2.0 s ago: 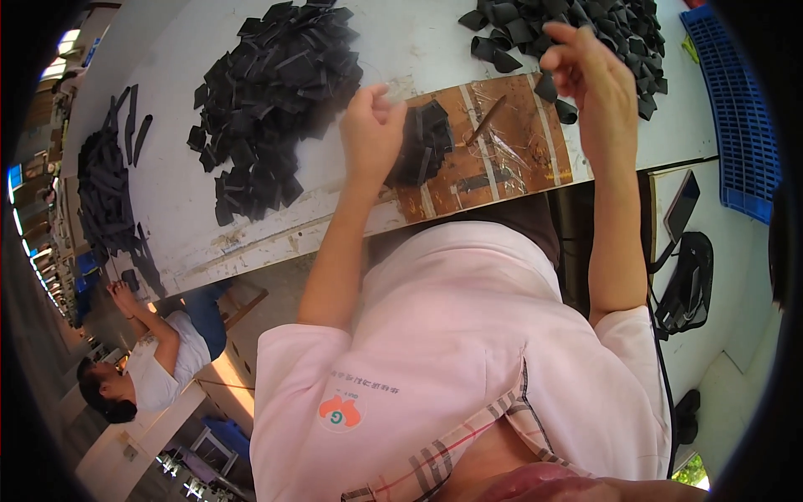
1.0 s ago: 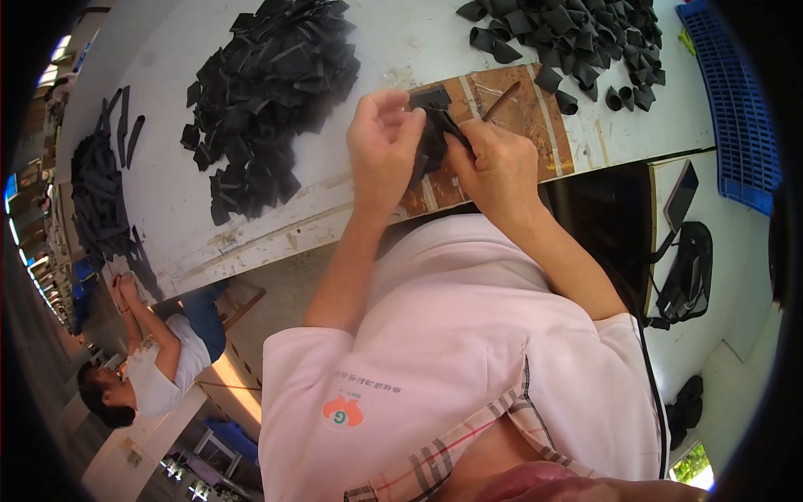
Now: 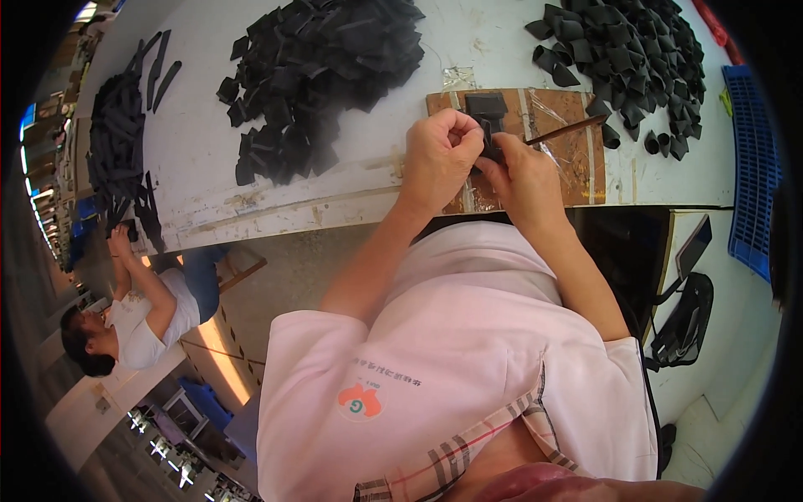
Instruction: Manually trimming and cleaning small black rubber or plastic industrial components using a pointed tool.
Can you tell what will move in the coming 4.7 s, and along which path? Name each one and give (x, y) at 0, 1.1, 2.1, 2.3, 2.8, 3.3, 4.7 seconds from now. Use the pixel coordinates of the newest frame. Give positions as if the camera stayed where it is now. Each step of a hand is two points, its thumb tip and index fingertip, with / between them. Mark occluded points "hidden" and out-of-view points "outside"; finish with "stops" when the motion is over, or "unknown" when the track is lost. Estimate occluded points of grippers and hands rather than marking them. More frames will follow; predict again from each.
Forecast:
small black sleeve piece: (489, 142) (548, 159) (560, 124) (585, 126) (574, 126) (567, 125) hidden
left hand: (478, 133)/(477, 137) (537, 168)/(536, 150) (541, 108)/(547, 83) (565, 122)/(581, 97) (556, 109)/(554, 94) (559, 117)/(559, 100) (513, 124)/(502, 105)
right hand: (490, 163)/(503, 156) (565, 165)/(560, 161) (576, 102)/(568, 131) (587, 132)/(594, 111) (557, 148)/(589, 118) (579, 137)/(586, 125) (636, 78)/(616, 83)

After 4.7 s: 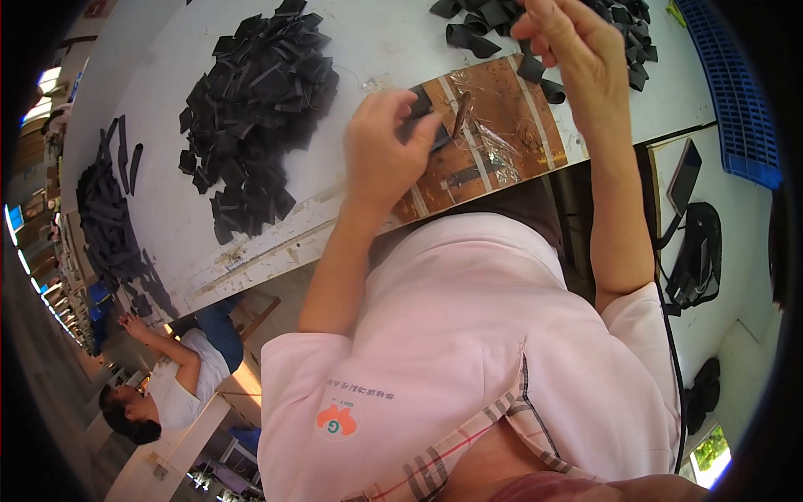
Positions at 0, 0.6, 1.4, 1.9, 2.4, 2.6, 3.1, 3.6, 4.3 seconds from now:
small black sleeve piece: hidden (432, 129) (426, 129) (435, 143) (449, 149) (445, 154) (446, 147) (454, 131) (456, 118)
left hand: (433, 121)/(415, 107) (418, 124)/(415, 118) (412, 118)/(413, 121) (427, 134)/(428, 135) (437, 149)/(440, 138) (439, 149)/(439, 141) (422, 138)/(417, 121) (402, 116)/(425, 88) (427, 105)/(438, 88)
right hand: (527, 25)/(510, 40) (470, 155)/(468, 162) (468, 155)/(468, 152) (470, 142)/(471, 135) (464, 152)/(460, 140) (459, 158)/(455, 145) (458, 146)/(459, 138) (483, 97)/(483, 136) (447, 153)/(473, 102)

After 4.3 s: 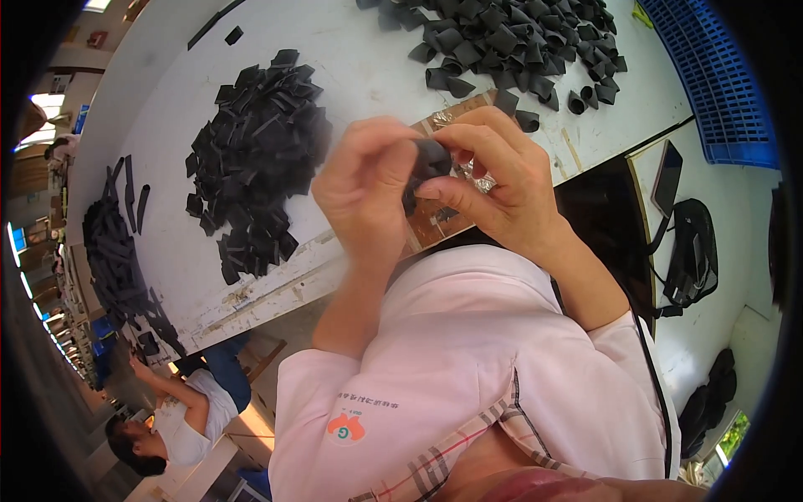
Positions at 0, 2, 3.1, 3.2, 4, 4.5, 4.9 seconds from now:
small black sleeve piece: hidden (408, 207) (440, 180) (443, 165) (423, 155) (431, 150) (406, 146)
left hand: (405, 147)/(413, 132) (387, 203)/(390, 199) (420, 180)/(415, 168) (404, 164)/(406, 148) (392, 147)/(396, 126) (422, 148)/(412, 116) (361, 150)/(369, 137)
right hand: (427, 186)/(444, 140) (425, 209)/(428, 206) (459, 164)/(454, 181) (457, 136)/(454, 168) (430, 124)/(444, 159) (452, 144)/(461, 123) (436, 164)/(444, 145)

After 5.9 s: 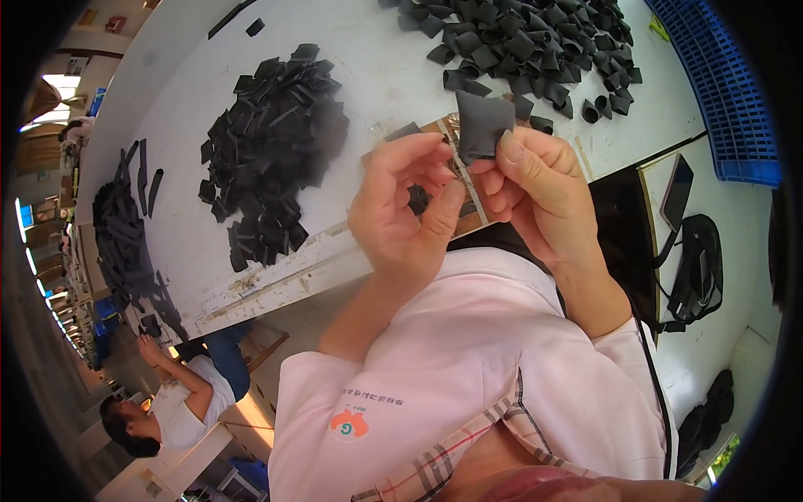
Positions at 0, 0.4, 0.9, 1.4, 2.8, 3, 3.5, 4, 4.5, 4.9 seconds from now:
small black sleeve piece: (483, 125) (469, 147) (480, 153) (583, 33) hidden hidden hidden hidden hidden hidden
small black sleeve piece: hidden hidden hidden hidden (418, 186) (418, 187) (440, 191) (453, 185) (351, 189) (451, 148)
left hand: (456, 181)/(432, 140) (461, 173)/(451, 170) (466, 182)/(465, 176) (386, 193)/(374, 181) (410, 180)/(407, 183) (411, 183)/(409, 185) (435, 193)/(432, 193) (449, 194)/(445, 174) (356, 142)/(370, 113) (416, 135)/(418, 109)
right hand: (507, 138)/(484, 163) (498, 173)/(494, 179) (510, 170)/(512, 159) (588, 48)/(581, 43) (427, 201)/(439, 198) (425, 208)/(435, 191) (452, 192)/(452, 188) (473, 177)/(466, 178) (487, 94)/(500, 129) (481, 113)/(472, 135)

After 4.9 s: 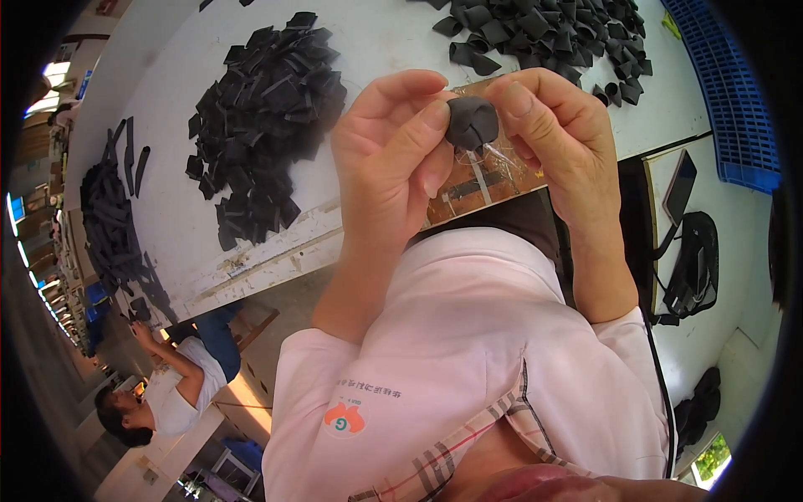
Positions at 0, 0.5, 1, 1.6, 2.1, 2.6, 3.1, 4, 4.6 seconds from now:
small black sleeve piece: (470, 123) (462, 111) (451, 127) (470, 126) (473, 118) (448, 104) (453, 116) (453, 116) (457, 124)
left hand: (433, 106)/(435, 78) (431, 99)/(433, 73) (422, 112)/(433, 85) (457, 116)/(450, 79) (454, 109)/(455, 100) (418, 102)/(423, 99) (430, 105)/(433, 111) (403, 111)/(414, 99) (415, 113)/(420, 102)
right hand: (509, 87)/(493, 110) (480, 89)/(483, 114) (468, 103)/(482, 116) (488, 109)/(499, 109) (464, 145)/(480, 111) (472, 142)/(487, 123) (465, 134)/(470, 129) (492, 103)/(475, 103) (494, 121)/(472, 103)

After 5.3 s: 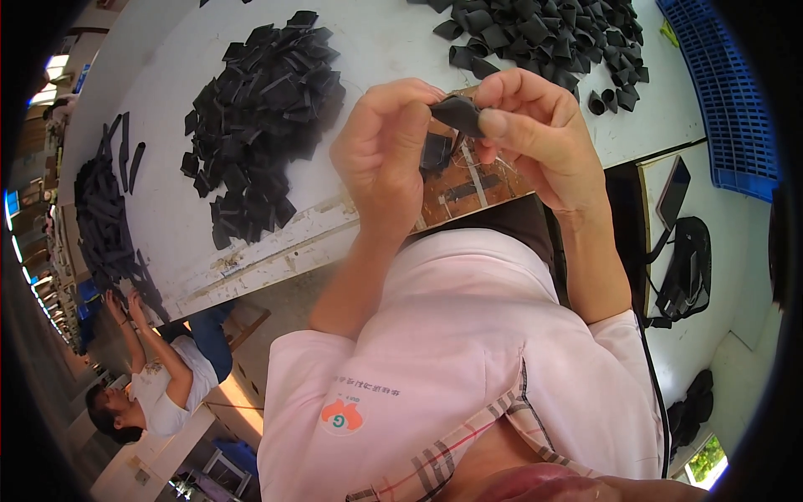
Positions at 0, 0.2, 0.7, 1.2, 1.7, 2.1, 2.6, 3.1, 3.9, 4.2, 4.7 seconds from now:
small black sleeve piece: (458, 115) (460, 114) (454, 109) (435, 100) (459, 119) (451, 119) (465, 121) hidden hidden hidden hidden
left hand: (419, 107)/(428, 98) (418, 104)/(428, 95) (446, 113)/(447, 91) (409, 106)/(416, 85) (450, 118)/(455, 108) (436, 121)/(439, 105) (457, 117)/(456, 110) (418, 139)/(404, 132) (417, 147)/(411, 149) (413, 140)/(404, 139) (421, 144)/(415, 143)
right hand: (490, 118)/(480, 101) (479, 127)/(475, 105) (476, 130)/(471, 103) (468, 127)/(468, 106) (483, 139)/(479, 116) (483, 133)/(486, 122) (475, 133)/(481, 123) (534, 91)/(516, 100) (561, 437)/(536, 415) (645, 354)/(614, 354) (619, 421)/(617, 409)

